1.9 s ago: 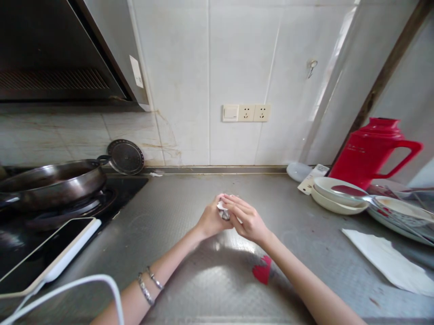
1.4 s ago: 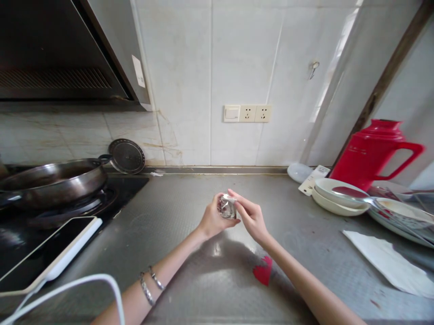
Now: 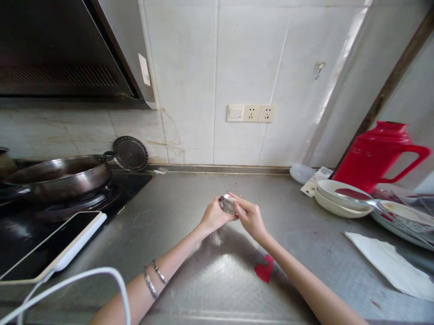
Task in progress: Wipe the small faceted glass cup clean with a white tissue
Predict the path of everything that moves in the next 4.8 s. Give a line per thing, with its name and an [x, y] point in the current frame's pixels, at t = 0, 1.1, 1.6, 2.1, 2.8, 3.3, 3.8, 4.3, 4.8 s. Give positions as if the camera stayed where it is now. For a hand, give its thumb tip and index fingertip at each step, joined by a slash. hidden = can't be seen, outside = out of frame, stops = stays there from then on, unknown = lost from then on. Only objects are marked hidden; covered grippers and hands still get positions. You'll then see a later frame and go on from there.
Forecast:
left hand: [239, 217]/[229, 202] [238, 215]/[235, 205] [241, 216]/[235, 199] [240, 217]/[222, 187] [239, 222]/[231, 194] [238, 217]/[226, 195] stops
right hand: [234, 204]/[226, 198] [234, 210]/[225, 205] [238, 199]/[231, 192] [234, 201]/[231, 192] [238, 193]/[230, 195] [238, 203]/[229, 198] stops

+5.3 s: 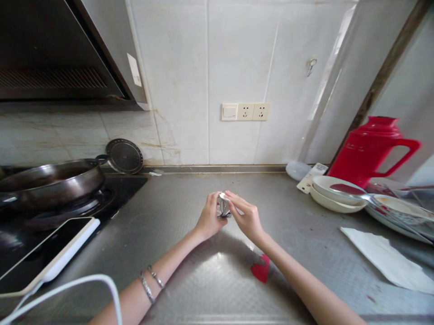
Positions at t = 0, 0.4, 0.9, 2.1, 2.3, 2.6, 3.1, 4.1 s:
crumpled white tissue: [223, 196] [218, 204] [225, 196] [221, 200] [216, 209] [226, 194] [227, 195] [227, 190]
left hand: [224, 217]/[224, 195] [229, 214]/[220, 193] [236, 217]/[224, 198] [234, 217]/[223, 199] [233, 215]/[222, 199] [232, 214]/[223, 200] [235, 216]/[225, 201] [233, 212]/[224, 197]
right hand: [230, 204]/[222, 196] [226, 212]/[217, 205] [231, 204]/[223, 198] [228, 208]/[220, 201] [223, 217]/[214, 209] [232, 202]/[225, 195] [233, 203]/[225, 197] [228, 203]/[225, 189]

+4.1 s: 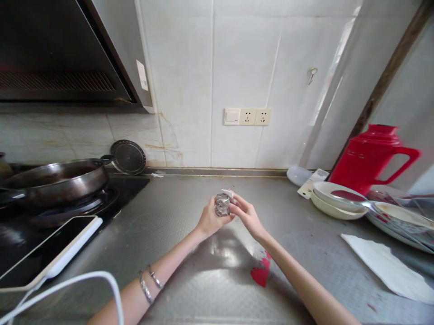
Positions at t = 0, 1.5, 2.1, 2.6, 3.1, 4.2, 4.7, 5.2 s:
small faceted glass cup: [222, 204] [226, 212] [224, 211] [221, 208] [224, 212] [219, 204] [223, 211] [224, 210]
crumpled white tissue: [228, 193] [229, 199] [225, 201] [220, 209] [223, 200] stops
left hand: [234, 215]/[225, 200] [234, 228]/[226, 200] [231, 223]/[225, 201] [234, 221]/[224, 201] [232, 226]/[227, 202] [232, 215]/[221, 199] [234, 223]/[225, 204] [236, 222]/[228, 204]
right hand: [229, 205]/[226, 192] [232, 202]/[226, 200] [231, 207]/[224, 202] [227, 218]/[218, 210] [229, 208]/[222, 201] [229, 212]/[220, 204] [228, 211]/[220, 204] [231, 209]/[222, 203]

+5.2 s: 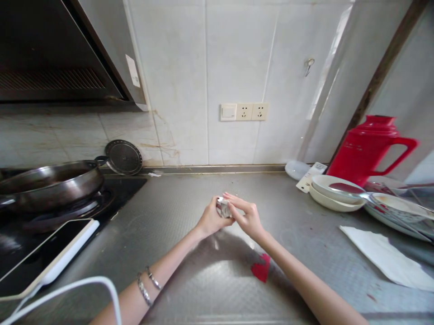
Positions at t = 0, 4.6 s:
crumpled white tissue: [221, 200] [211, 220]
left hand: [235, 219]/[227, 201] [209, 196]/[223, 205]
right hand: [229, 206]/[220, 201] [220, 235]/[206, 226]

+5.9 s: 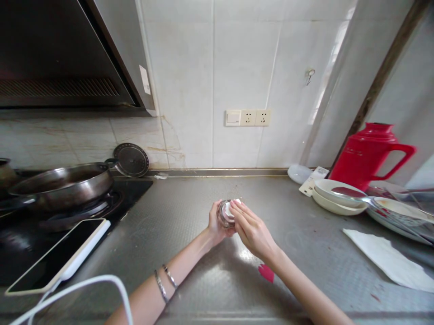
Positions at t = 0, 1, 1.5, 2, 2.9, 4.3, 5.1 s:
crumpled white tissue: [231, 209] [226, 207] [234, 215] [217, 218] [238, 204] [232, 228] [242, 207]
right hand: [238, 221]/[225, 208] [230, 222]/[219, 209] [241, 230]/[228, 217] [224, 231]/[213, 220] [244, 215]/[236, 201] [242, 243]/[230, 234] [248, 209]/[237, 203]

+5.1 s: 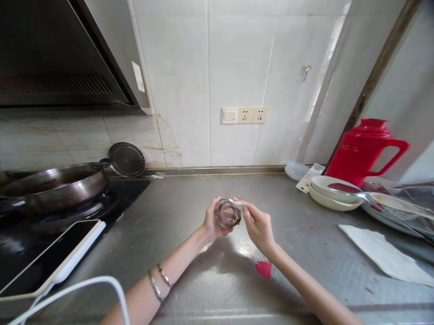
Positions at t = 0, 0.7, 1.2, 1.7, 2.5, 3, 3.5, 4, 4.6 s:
small faceted glass cup: [227, 214] [225, 221] [224, 214] [222, 207] [214, 203] [217, 205] [222, 203] [225, 205] [229, 206]
crumpled white tissue: [238, 205] [222, 213] [228, 212] [213, 217] [222, 209] [229, 186] [230, 196] [231, 197] hidden
left hand: [220, 196]/[239, 209] [225, 200]/[233, 216] unknown
right hand: [244, 207]/[233, 202] [231, 225]/[219, 216] [235, 224]/[224, 215] [222, 228]/[210, 220] [231, 218]/[218, 212] [234, 184]/[228, 184] [238, 187]/[234, 198] [234, 193]/[226, 192] [234, 190]/[224, 195]

